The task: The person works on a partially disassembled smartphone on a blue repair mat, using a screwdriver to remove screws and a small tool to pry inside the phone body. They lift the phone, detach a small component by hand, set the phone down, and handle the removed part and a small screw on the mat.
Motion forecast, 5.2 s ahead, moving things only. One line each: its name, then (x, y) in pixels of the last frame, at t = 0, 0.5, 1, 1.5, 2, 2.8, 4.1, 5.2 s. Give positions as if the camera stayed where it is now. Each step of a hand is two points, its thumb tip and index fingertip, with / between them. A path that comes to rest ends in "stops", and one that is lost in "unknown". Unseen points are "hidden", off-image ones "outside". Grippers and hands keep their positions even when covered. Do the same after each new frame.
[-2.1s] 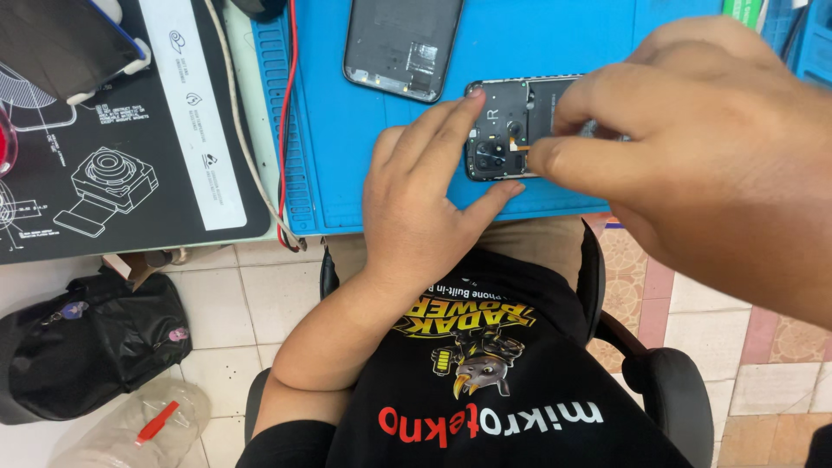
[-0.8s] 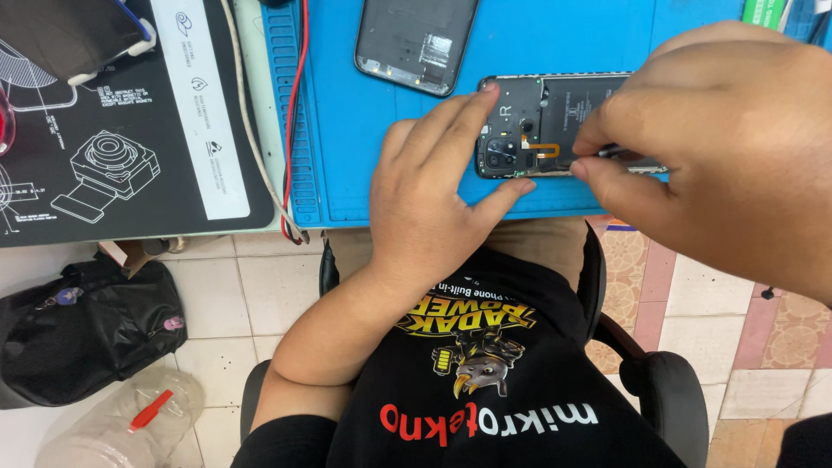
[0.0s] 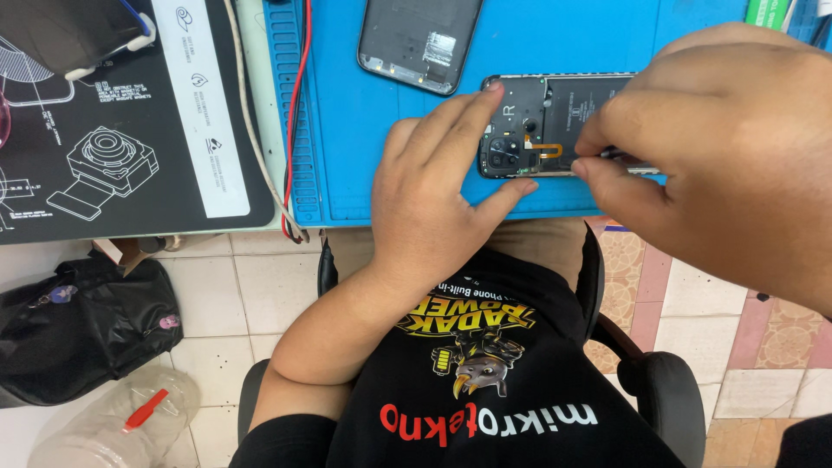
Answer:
metal precision screwdriver: (627, 160) hidden hidden hidden hidden (591, 158) hidden hidden
left hand: (528, 187)/(496, 85) (526, 184)/(497, 84) (526, 185)/(496, 88) (524, 186)/(498, 82) (517, 193)/(499, 87) (523, 193)/(502, 85) (526, 189)/(497, 89) (522, 181)/(464, 63)
right hand: (592, 164)/(599, 149) (581, 177)/(602, 167) (598, 184)/(607, 174) (588, 200)/(586, 147) (592, 196)/(546, 132) (588, 174)/(587, 144) (559, 144)/(598, 144) (582, 172)/(550, 135)

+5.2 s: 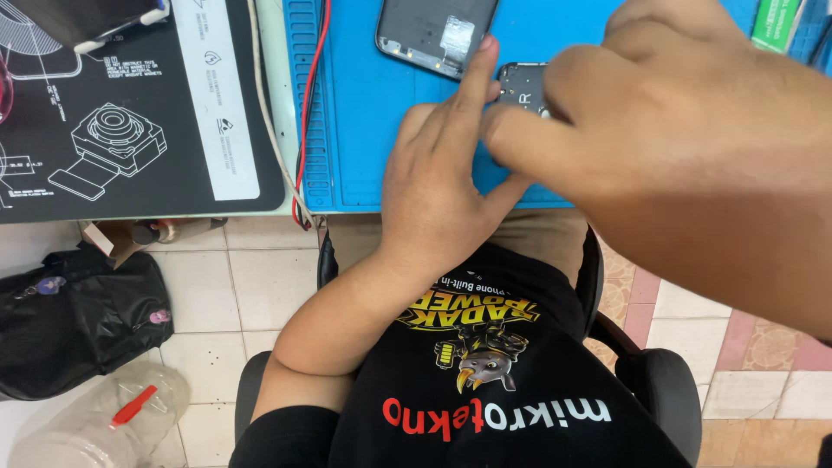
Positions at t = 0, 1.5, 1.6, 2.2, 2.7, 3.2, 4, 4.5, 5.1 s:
metal precision screwdriver: hidden (629, 116) (631, 114) (655, 55) (627, 6) (628, 66) (580, 95) (570, 95) (607, 140)
left hand: (529, 172)/(481, 50) (524, 152)/(521, 127) (518, 145)/(517, 123) (533, 156)/(480, 59) (525, 175)/(474, 44) (526, 173)/(473, 42) (526, 178)/(456, 37) (525, 181)/(458, 37) (535, 197)/(474, 42)
right hand: (593, 162)/(562, 125) (654, 111)/(648, 100) (650, 108)/(644, 97) (651, 73)/(665, 41) (654, 19)/(648, 5) (656, 62)/(653, 54) (580, 104)/(591, 77) (578, 109)/(588, 87) (609, 162)/(617, 135)

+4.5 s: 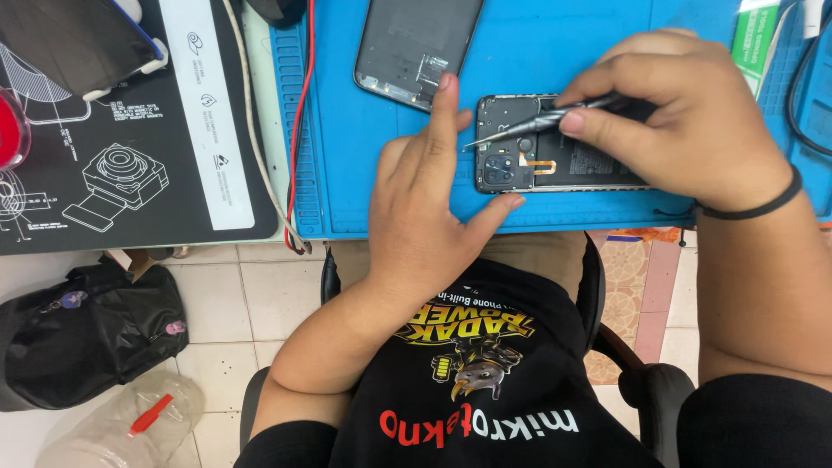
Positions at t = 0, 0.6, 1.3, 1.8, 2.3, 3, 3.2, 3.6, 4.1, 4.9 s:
metal precision screwdriver: (556, 120) (596, 161) (591, 171) (608, 171) (606, 175) (612, 160) (616, 141) (601, 161) (604, 166) (606, 40)
left hand: (516, 203)/(440, 75) (526, 218)/(455, 79) (527, 218)/(458, 81) (526, 217)/(458, 81) (527, 213)/(457, 82) (525, 205)/(458, 82) stops
right hand: (565, 133)/(574, 112) (599, 183)/(606, 156) (590, 185)/(599, 160) (611, 181)/(619, 158) (611, 181)/(621, 158) (616, 163)/(632, 147) (623, 143)/(637, 129) (616, 164)/(619, 140) (613, 169)/(620, 148) (638, 35)/outside

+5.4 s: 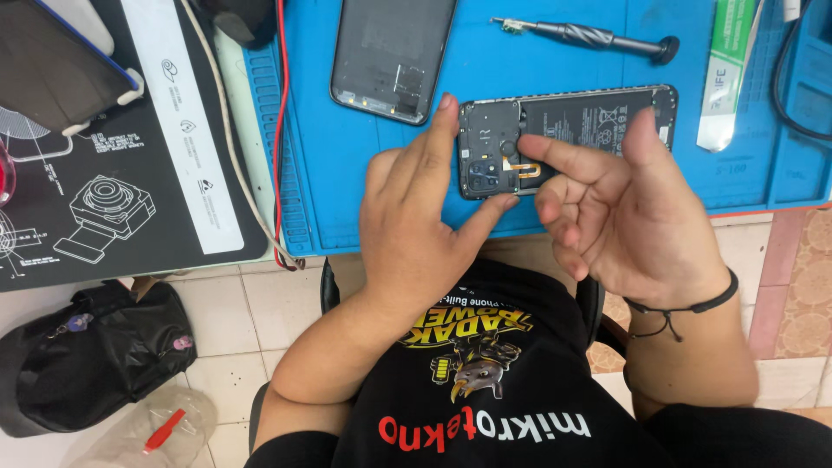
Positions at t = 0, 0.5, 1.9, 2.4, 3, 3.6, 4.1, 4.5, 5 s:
opened smartphone with exposed battery: (567, 140) (569, 139) (569, 138) (566, 140) (509, 142) (501, 147) (574, 132) stops
black motherboard cover with camera lens: (489, 149) (489, 149) (489, 149) (489, 149) (490, 138) (492, 147) (496, 140) (496, 140) (491, 131)
left hand: (507, 201)/(443, 95) (509, 200)/(456, 103) (513, 195)/(471, 129) (515, 192)/(454, 117) (510, 189)/(461, 127) (493, 198)/(440, 113) (508, 192)/(436, 102) (509, 194)/(440, 102) (501, 182)/(445, 121)
right hand: (660, 112)/(529, 151) (671, 108)/(528, 147) (654, 112)/(531, 140) (516, 206)/(481, 77) (525, 189)/(486, 144) (538, 189)/(473, 156) (643, 96)/(548, 142) (686, 88)/(536, 140) (665, 95)/(527, 137)

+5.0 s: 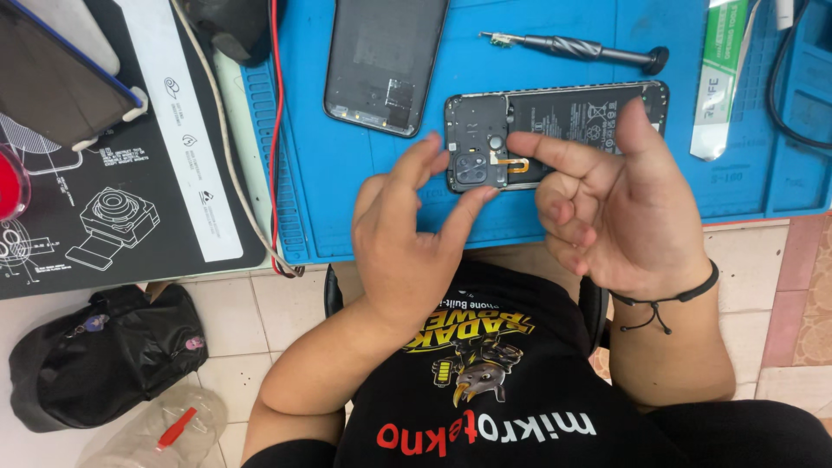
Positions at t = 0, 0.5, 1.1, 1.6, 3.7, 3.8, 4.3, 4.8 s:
opened smartphone with exposed battery: (556, 137) (554, 133) (547, 122) (517, 120) (556, 127) (556, 127) (560, 144) (557, 157)
black motherboard cover with camera lens: (476, 142) (474, 138) (479, 127) (487, 126) hidden hidden hidden hidden
left hand: (488, 190)/(430, 133) (479, 191)/(444, 155) (480, 177)/(447, 146) (481, 180)/(450, 144) (492, 191)/(447, 143) (498, 195)/(450, 140) (515, 212)/(473, 160) (522, 218)/(459, 131)
right hand: (649, 103)/(516, 145) (635, 106)/(511, 140) (507, 191)/(492, 80) (517, 179)/(459, 123) (577, 131)/(578, 31) (585, 167)/(577, 65) (574, 212)/(571, 97) (571, 144)/(549, 132)

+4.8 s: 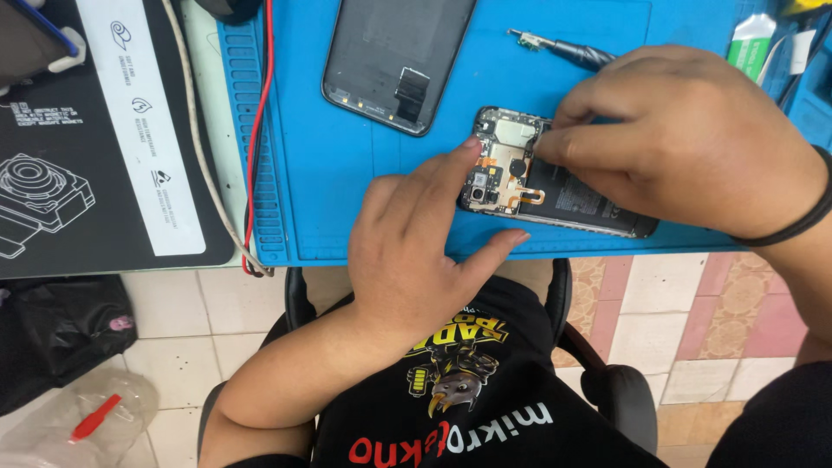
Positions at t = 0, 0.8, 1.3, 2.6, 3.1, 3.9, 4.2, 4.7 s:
opened smartphone with exposed battery: (562, 175) (562, 176) (566, 177) (527, 129) (481, 181) (527, 228) (540, 233) (562, 224)
left hand: (520, 235)/(469, 138) (523, 234)/(467, 133) (521, 236)/(461, 132) (511, 198)/(478, 110) (477, 199)/(562, 144) (522, 260)/(575, 202) (538, 279)/(579, 205) (571, 292)/(577, 166)
right hand: (576, 163)/(557, 149) (576, 166)/(542, 145) (554, 153)/(552, 144) (522, 200)/(590, 104) (545, 219)/(593, 164) (574, 212)/(651, 171) (587, 228)/(633, 214) (613, 218)/(756, 190)

